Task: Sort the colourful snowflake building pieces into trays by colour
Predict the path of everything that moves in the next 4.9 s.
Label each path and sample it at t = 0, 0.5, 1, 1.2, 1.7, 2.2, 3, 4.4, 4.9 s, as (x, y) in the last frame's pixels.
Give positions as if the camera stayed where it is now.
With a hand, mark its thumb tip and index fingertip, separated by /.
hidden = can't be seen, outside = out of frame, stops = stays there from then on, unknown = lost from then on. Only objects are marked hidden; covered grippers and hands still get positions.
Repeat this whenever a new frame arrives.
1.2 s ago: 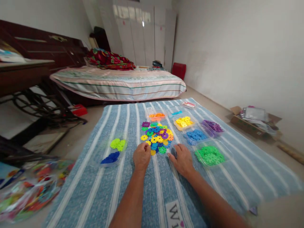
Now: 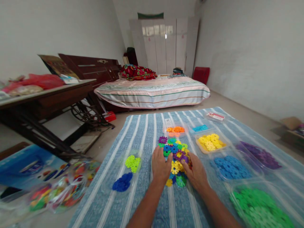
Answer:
pile of mixed-colour snowflake pieces: (176, 158) (177, 159) (179, 159) (181, 160) (182, 165) (179, 166) (177, 179) (176, 184) (178, 180)
left hand: (169, 155)/(163, 149) (175, 145)/(171, 144) (186, 143)/(178, 139) (186, 146)/(179, 143) (185, 158)/(181, 153) (178, 163)/(173, 160) (167, 163)/(165, 159) (156, 163)/(162, 162) (159, 161)/(163, 162)
right hand: (183, 162)/(185, 154) (186, 159)/(187, 151) (187, 154)/(189, 148) (187, 154)/(189, 148) (185, 153)/(188, 148) (179, 154)/(181, 151) (172, 158)/(175, 154) (196, 184)/(192, 182) (189, 197)/(186, 192)

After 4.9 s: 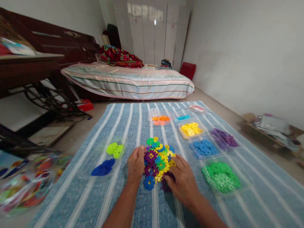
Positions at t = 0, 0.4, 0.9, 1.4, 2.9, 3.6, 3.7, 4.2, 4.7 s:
purple square frame piece: (167, 184) (169, 181) (169, 185) (189, 164) hidden hidden hidden hidden hidden
purple snowflake piece: hidden hidden hidden hidden hidden hidden (171, 158) (173, 159) (232, 131)
right hand: (169, 175)/(166, 172) (175, 177)/(170, 172) (176, 179)/(172, 180) (196, 162)/(194, 161) (178, 177)/(174, 180) (180, 153)/(180, 157) (173, 156)/(174, 160) (176, 156)/(174, 159) (231, 127)/(233, 132)

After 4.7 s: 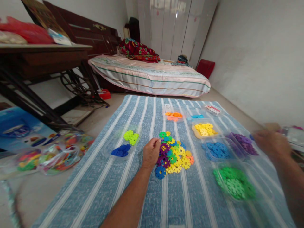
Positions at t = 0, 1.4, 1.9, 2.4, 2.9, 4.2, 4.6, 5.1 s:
dark purple gear piece: (164, 148) (240, 137) (249, 144) (244, 145) hidden hidden hidden hidden
dark blue snowflake piece: hidden hidden hidden hidden hidden (165, 157) (154, 151) (124, 148)
left hand: (160, 141)/(162, 143) (159, 139)/(160, 142) (159, 138)/(160, 140) (160, 138)/(160, 139) (160, 139)/(159, 139) (163, 158)/(164, 156) (152, 152)/(154, 148) (119, 148)/(123, 148)
right hand: (252, 132)/(253, 138) (235, 137)/(235, 135) (254, 139)/(255, 138) (242, 144)/(245, 145) unknown

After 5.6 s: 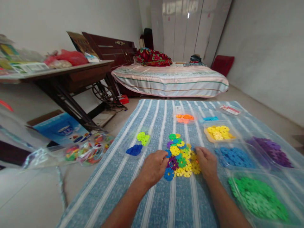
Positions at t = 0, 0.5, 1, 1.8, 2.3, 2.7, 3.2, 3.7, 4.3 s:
dark purple gear piece: (173, 163) (173, 163) (173, 163) (176, 169) (294, 145) hidden hidden hidden hidden
left hand: (166, 158)/(168, 159) (174, 166)/(173, 157) (170, 160)/(169, 162) (173, 162)/(174, 160) (162, 156)/(163, 150) (164, 159)/(165, 152) stops
right hand: (197, 149)/(194, 148) (194, 150)/(190, 148) (186, 155)/(181, 155) (182, 167)/(179, 171) (296, 143)/(298, 154) (200, 163)/(198, 163) (184, 169)/(182, 163) (184, 173)/(183, 166) (185, 173)/(183, 167)

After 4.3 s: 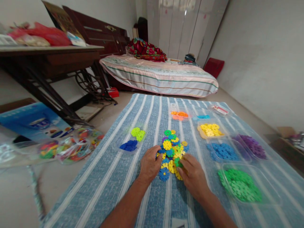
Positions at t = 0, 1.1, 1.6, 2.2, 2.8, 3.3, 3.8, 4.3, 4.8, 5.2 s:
yellow snowflake piece: hidden (176, 159) (207, 133) hidden hidden hidden hidden hidden hidden hidden
yellow snowflake piece: hidden hidden hidden (183, 171) (209, 132) hidden hidden hidden hidden hidden
right hand: (180, 167)/(178, 162) (174, 170)/(171, 164) (208, 136)/(206, 136) (181, 174)/(181, 165) (207, 136)/(211, 130) (191, 175)/(190, 165) (193, 172)/(192, 177) (193, 160)/(193, 155) (189, 167)/(186, 165) (191, 158)/(188, 163)

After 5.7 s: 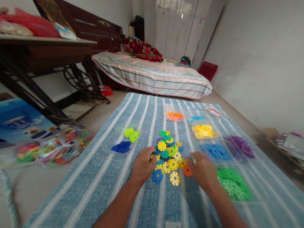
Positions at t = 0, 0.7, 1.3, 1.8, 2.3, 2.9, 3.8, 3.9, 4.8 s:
orange snowflake piece: (188, 170) (189, 174) (178, 125) hidden hidden hidden hidden hidden hidden
yellow snowflake piece: (173, 165) (173, 165) (173, 165) (173, 165) (173, 165) (173, 165) (175, 166) (178, 161) (184, 167)
right hand: (189, 158)/(189, 158) (192, 170)/(191, 179) (180, 124)/(180, 129) (176, 154)/(176, 156) (179, 165)/(176, 168) (183, 160)/(183, 159) (175, 167)/(176, 171) (179, 162)/(181, 166) (183, 169)/(185, 167)

